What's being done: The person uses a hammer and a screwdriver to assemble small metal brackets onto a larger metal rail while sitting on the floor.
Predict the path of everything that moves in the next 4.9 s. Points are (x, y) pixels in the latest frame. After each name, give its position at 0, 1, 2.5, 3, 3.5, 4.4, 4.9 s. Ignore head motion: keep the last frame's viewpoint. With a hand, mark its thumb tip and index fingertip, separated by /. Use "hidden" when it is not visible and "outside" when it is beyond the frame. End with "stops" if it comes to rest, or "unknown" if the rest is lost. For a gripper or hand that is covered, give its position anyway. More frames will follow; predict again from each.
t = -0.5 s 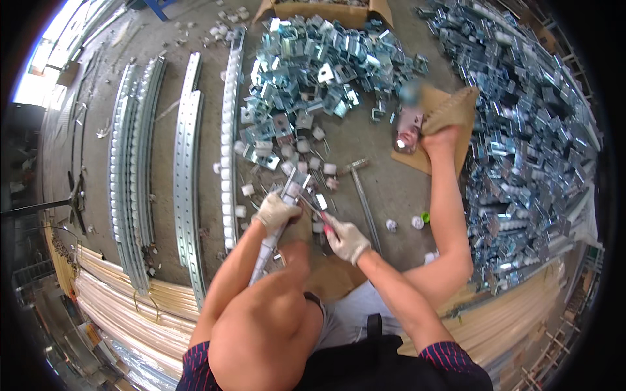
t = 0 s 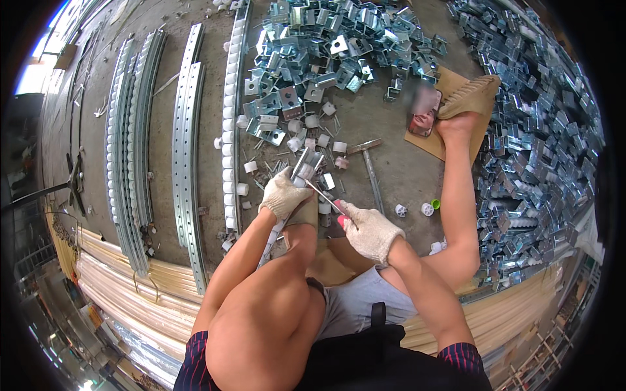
metal rail with white rollers: (287, 205) (294, 198) (294, 195) (294, 206) (280, 215) (293, 214) (294, 209)
screwdriver with yellow and black handle: (333, 204) (332, 202) (336, 202) (334, 203) (327, 208) (340, 226) (324, 225)
left hand: (313, 191)/(299, 177) (313, 189)/(298, 177) (315, 191)/(297, 177) (321, 193)/(307, 180) (312, 194)/(308, 184) (322, 204)/(320, 184) (320, 199)/(315, 182)
right hand: (346, 220)/(341, 204) (324, 212)/(323, 221) (332, 208)/(332, 218) (332, 209)/(333, 208) (324, 219)/(319, 212) (346, 243)/(336, 241) (324, 228)/(312, 233)

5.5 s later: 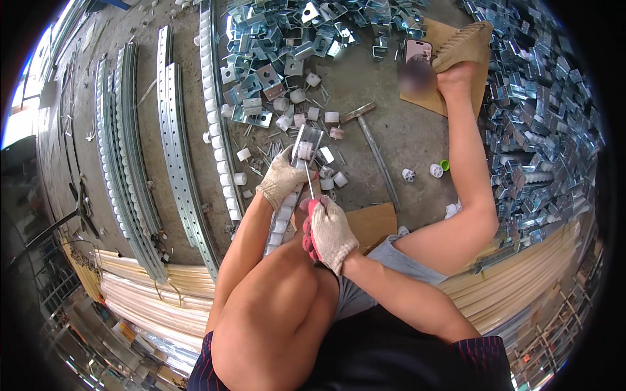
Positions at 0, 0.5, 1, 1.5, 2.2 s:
screwdriver with yellow and black handle: (313, 200) (350, 166) (360, 164) stops
left hand: (316, 173)/(310, 153) (317, 174)/(313, 153) (316, 178)/(296, 154) (299, 165)/(288, 153) (280, 152)/(271, 141)
right hand: (311, 200)/(303, 205) (351, 182)/(347, 176) (417, 175)/(423, 162) (415, 180)/(415, 174) (337, 190)/(334, 183)

